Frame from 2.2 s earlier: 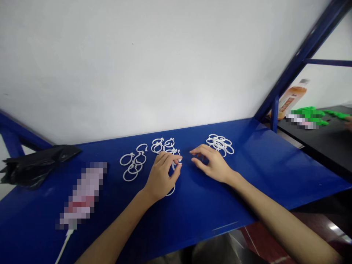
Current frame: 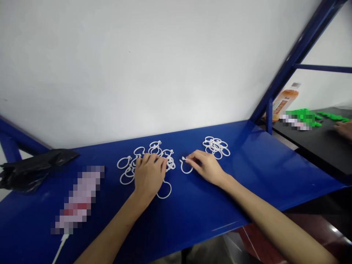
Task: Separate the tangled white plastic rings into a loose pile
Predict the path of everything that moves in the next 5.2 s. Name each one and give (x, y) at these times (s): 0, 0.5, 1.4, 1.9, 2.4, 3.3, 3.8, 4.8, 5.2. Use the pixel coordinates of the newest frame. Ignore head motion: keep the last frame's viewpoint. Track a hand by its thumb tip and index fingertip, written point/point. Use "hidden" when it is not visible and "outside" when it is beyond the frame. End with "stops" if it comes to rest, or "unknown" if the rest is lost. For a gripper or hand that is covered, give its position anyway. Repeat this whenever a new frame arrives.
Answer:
white plastic ring: (186, 166) (187, 168) (183, 168) (185, 176) (223, 143) hidden hidden hidden hidden
white plastic ring: hidden hidden hidden hidden hidden (168, 171) (162, 174) (176, 172) (170, 163)
white plastic ring: hidden hidden hidden hidden hidden hidden (161, 177) (177, 174) (180, 171)
left hand: (166, 160)/(164, 163) (170, 159)/(163, 170) (176, 167)/(178, 161) (177, 168)/(178, 174) (170, 173)/(173, 170) (173, 175)/(171, 174) (164, 156)/(165, 159) (173, 164)/(179, 163) (168, 159)/(172, 156)
right hand: (187, 161)/(187, 162) (187, 161)/(185, 160) (186, 165)/(183, 165) (185, 171)/(182, 174) (225, 138)/(224, 137) (203, 150)/(200, 150) (180, 167)/(176, 163) (179, 167)/(180, 168) (181, 165)/(175, 164)

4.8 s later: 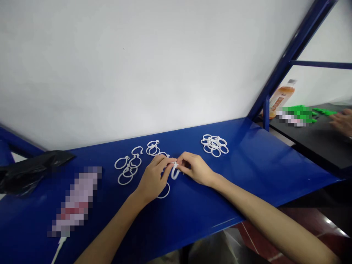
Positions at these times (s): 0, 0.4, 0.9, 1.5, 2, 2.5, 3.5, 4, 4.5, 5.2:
white plastic ring: (174, 171) (168, 162) (177, 166) (178, 172) (222, 135) (222, 139) hidden hidden hidden hidden
white plastic ring: (175, 173) (178, 170) (176, 174) (176, 174) (176, 174) (176, 174) (180, 170) (176, 166) (178, 174) (179, 176)
left hand: (172, 163)/(177, 161) (166, 158)/(171, 154) (172, 162)/(171, 161) (173, 164)/(175, 165) (181, 178)/(178, 164) (180, 177)/(181, 165) (176, 165)/(178, 162) (173, 160)/(168, 166) (176, 165)/(175, 167) (177, 167)/(176, 176)
right hand: (177, 166)/(178, 166) (180, 164)/(173, 163) (180, 160)/(178, 160) (180, 166)/(177, 169) (225, 132)/(222, 131) (220, 133)/(220, 130) (180, 165)/(177, 167) (178, 171)/(176, 161) (180, 169)/(179, 171) (180, 173)/(178, 177)

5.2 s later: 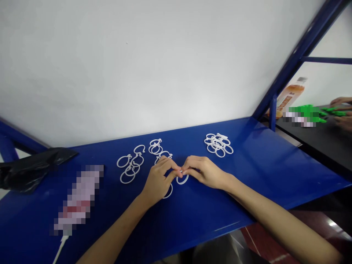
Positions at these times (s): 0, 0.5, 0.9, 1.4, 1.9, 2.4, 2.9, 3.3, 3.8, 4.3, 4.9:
white plastic ring: (182, 177) (221, 130) (220, 134) hidden hidden hidden hidden hidden hidden hidden hidden
white plastic ring: hidden hidden hidden hidden (174, 165) (183, 164) (189, 165) (189, 166) (185, 175) (196, 145) (217, 135)
left hand: (180, 168)/(179, 176) (168, 172)/(170, 169) (165, 174)/(172, 172) (174, 172)/(179, 167) (179, 169)/(176, 170) (178, 166)/(176, 160) (178, 168)/(180, 156) (176, 167)/(177, 157) (174, 166)/(178, 170) (176, 167)/(176, 163) (172, 167)/(176, 160)
right hand: (184, 174)/(181, 178) (223, 129)/(220, 131) (221, 132)/(217, 133) (204, 139)/(199, 139) (182, 187)/(174, 164) (184, 163)/(182, 163) (187, 161)/(183, 162) (187, 160)/(182, 158) (183, 169)/(183, 172) (196, 147)/(194, 147) (217, 135)/(216, 135)

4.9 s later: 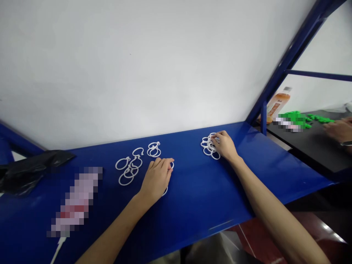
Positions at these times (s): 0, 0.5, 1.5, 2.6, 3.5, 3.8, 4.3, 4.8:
white plastic ring: (213, 138) (206, 135) stops
white plastic ring: hidden (173, 164) (182, 162) (183, 175) (208, 142) (203, 139) (200, 140) (200, 140)
left hand: (170, 169)/(174, 162) (172, 166)/(178, 161) (175, 166)/(177, 159) (174, 166)/(179, 171) (176, 172)/(176, 170) (176, 172)/(176, 171) (176, 170)/(175, 167) (177, 169)/(175, 158)
right hand: (213, 138)/(212, 138) (213, 137)/(212, 136) (187, 163)/(182, 162) (181, 169)/(181, 171) (208, 139)/(206, 140) (206, 140)/(203, 140) (198, 146)/(195, 145) (182, 170)/(179, 164)

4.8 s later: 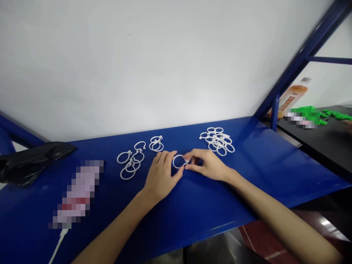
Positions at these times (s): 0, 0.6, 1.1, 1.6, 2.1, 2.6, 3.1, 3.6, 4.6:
white plastic ring: (179, 161) (182, 167) (181, 161) (201, 139) stops
white plastic ring: hidden hidden hidden (162, 182) (174, 164) (186, 169) (182, 170) (185, 167) (208, 145)
left hand: (180, 165)/(179, 154) (186, 172)/(183, 161) (181, 168)/(182, 151) (166, 187)/(174, 166) (177, 169)/(180, 152) (180, 165)/(182, 164) (173, 162)/(178, 167) (183, 167)/(185, 162) (166, 155)/(165, 148)
right hand: (186, 167)/(183, 160) (185, 166)/(186, 163) (187, 161)/(187, 161) (204, 139)/(205, 140) (186, 160)/(187, 156) (184, 164)/(185, 166) (182, 175)/(178, 166) (183, 177)/(181, 164) (203, 148)/(204, 149)

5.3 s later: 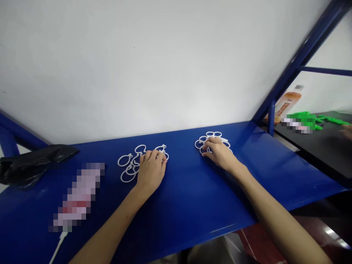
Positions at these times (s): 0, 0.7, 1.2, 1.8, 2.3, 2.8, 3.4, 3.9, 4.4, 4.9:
white plastic ring: (163, 156) (187, 167) (182, 167) (191, 162) (189, 169) (187, 168) (189, 173) (212, 135) (217, 138) hidden
white plastic ring: hidden (181, 170) (183, 172) (176, 166) hidden hidden hidden (173, 168) (176, 169) (177, 171)
white plastic ring: (159, 150) (161, 159) stops
left hand: (165, 159)/(165, 161) (185, 172)/(186, 167) (184, 173)/(182, 166) (176, 168)/(179, 159) (180, 166)/(181, 166) (178, 166)/(179, 166) (180, 169)/(181, 171) (174, 167)/(175, 163) (177, 169)/(178, 167) (179, 175)/(180, 162)
right hand: (203, 153)/(202, 151) (188, 164)/(182, 163) (184, 167)/(185, 168) (184, 162)/(184, 161) (184, 165)/(183, 164) (185, 163)/(184, 164) (189, 170)/(188, 173) (213, 134)/(211, 135) (218, 138)/(215, 138) (216, 135)/(214, 136)

